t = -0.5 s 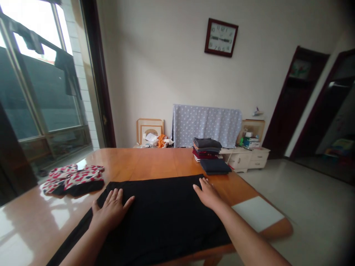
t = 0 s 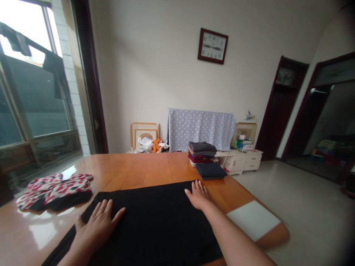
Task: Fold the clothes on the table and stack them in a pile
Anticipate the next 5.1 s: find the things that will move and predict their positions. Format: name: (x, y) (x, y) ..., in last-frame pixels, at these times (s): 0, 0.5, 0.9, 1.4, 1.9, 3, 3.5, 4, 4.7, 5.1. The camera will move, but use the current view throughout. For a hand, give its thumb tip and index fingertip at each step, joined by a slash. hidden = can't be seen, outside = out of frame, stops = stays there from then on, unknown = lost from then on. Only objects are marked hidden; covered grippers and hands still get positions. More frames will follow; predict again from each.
black garment: (150, 223) (150, 223) (134, 235) (140, 232) (141, 229) (115, 248) (101, 249) (106, 253) (143, 228) (164, 217)
left hand: (117, 223)/(121, 207) (122, 212)/(116, 201) (175, 223)/(173, 215) (218, 234)/(210, 222) (206, 227)/(204, 225) outside/(82, 257) outside outside (97, 248)/(100, 241) (117, 223)/(120, 220)
right hand: (187, 190)/(194, 183) (211, 195)/(210, 195) (224, 223)/(228, 227) (210, 213)/(211, 216) (201, 183)/(206, 187) (130, 180)/(132, 180) (99, 196)/(103, 194) unknown

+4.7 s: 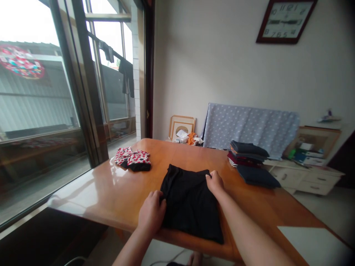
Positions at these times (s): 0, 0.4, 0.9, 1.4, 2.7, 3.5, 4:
black garment: (190, 201) (206, 200) (208, 197) (206, 193) (208, 197) stops
left hand: (164, 201)/(164, 197) (173, 190)/(174, 189) (174, 179)/(175, 179) (184, 168)/(182, 171) (196, 176)/(192, 171) (199, 177)/(191, 171) (196, 172)/(191, 167)
right hand: (208, 175)/(210, 175) (219, 177)/(218, 176) (183, 202)/(181, 192) (185, 198)/(182, 190) (223, 165)/(216, 161) (213, 177)/(217, 173) (216, 178)/(220, 173)

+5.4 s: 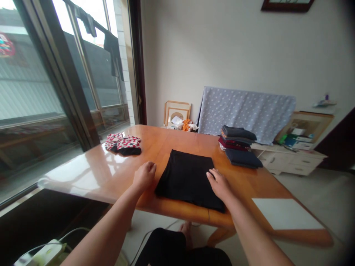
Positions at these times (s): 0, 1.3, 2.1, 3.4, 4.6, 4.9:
left hand: (157, 166)/(156, 171) (186, 202)/(190, 195) (186, 198)/(189, 193) (185, 193)/(183, 180) (168, 184)/(167, 176) (166, 185)/(159, 184)
right hand: (208, 175)/(208, 170) (202, 206)/(200, 191) (205, 203)/(202, 199) (208, 196)/(207, 195) (213, 199)/(209, 198) (220, 195)/(216, 192)

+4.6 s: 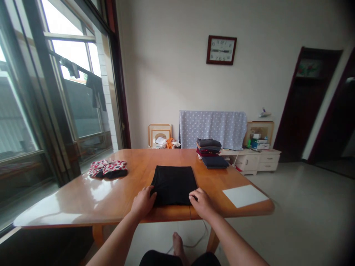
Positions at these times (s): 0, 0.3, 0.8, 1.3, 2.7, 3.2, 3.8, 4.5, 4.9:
black garment: (174, 185) (174, 185) (175, 185) (174, 185) (167, 190) (167, 191) (167, 190) (160, 194) (159, 197)
left hand: (155, 193)/(154, 188) (153, 194)/(147, 196) (152, 192)/(150, 192) (151, 189)/(147, 188) (136, 190)/(132, 185) (135, 190)/(133, 186) (137, 190)/(133, 185) (124, 201)/(124, 198) (136, 185)/(136, 186)
right hand: (192, 197)/(189, 197) (196, 192)/(194, 191) (200, 187)/(198, 187) (200, 188)/(198, 187) (193, 199)/(190, 194) (183, 205)/(179, 201) (182, 207)/(179, 202) (174, 195)/(177, 201) (161, 181)/(161, 184)

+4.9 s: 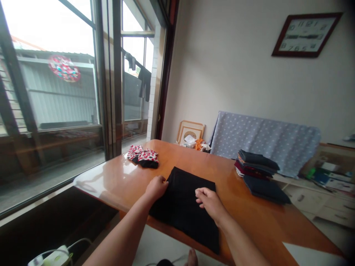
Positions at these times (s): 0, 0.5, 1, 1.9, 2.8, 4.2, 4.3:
black garment: (186, 203) (182, 202) (180, 203) (179, 203) (189, 206) (210, 210) (205, 210)
left hand: (167, 183)/(166, 184) (173, 175)/(171, 173) (174, 181)/(180, 179) (177, 174)/(182, 173) (182, 194)/(183, 193) (279, 234)/(271, 220) (272, 227)/(267, 217)
right hand: (197, 192)/(195, 195) (182, 175)/(181, 177) (178, 171)/(179, 175) (181, 168)/(182, 172) (201, 167)/(200, 168) unknown

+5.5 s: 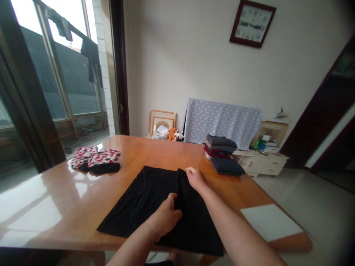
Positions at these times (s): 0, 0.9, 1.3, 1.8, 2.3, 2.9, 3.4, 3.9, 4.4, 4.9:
black garment: (164, 207) (166, 209) (166, 209) (160, 209) (165, 207) (190, 209) (193, 204) (192, 204) (196, 209) (179, 204)
left hand: (181, 214)/(179, 196) (172, 215)/(172, 204) (136, 193)/(123, 195) (136, 201)/(120, 204) (134, 211)/(131, 211) (173, 199)/(174, 189) (206, 219)/(208, 210) (229, 212)/(220, 216) (181, 213)/(171, 213) (160, 187)/(162, 185)

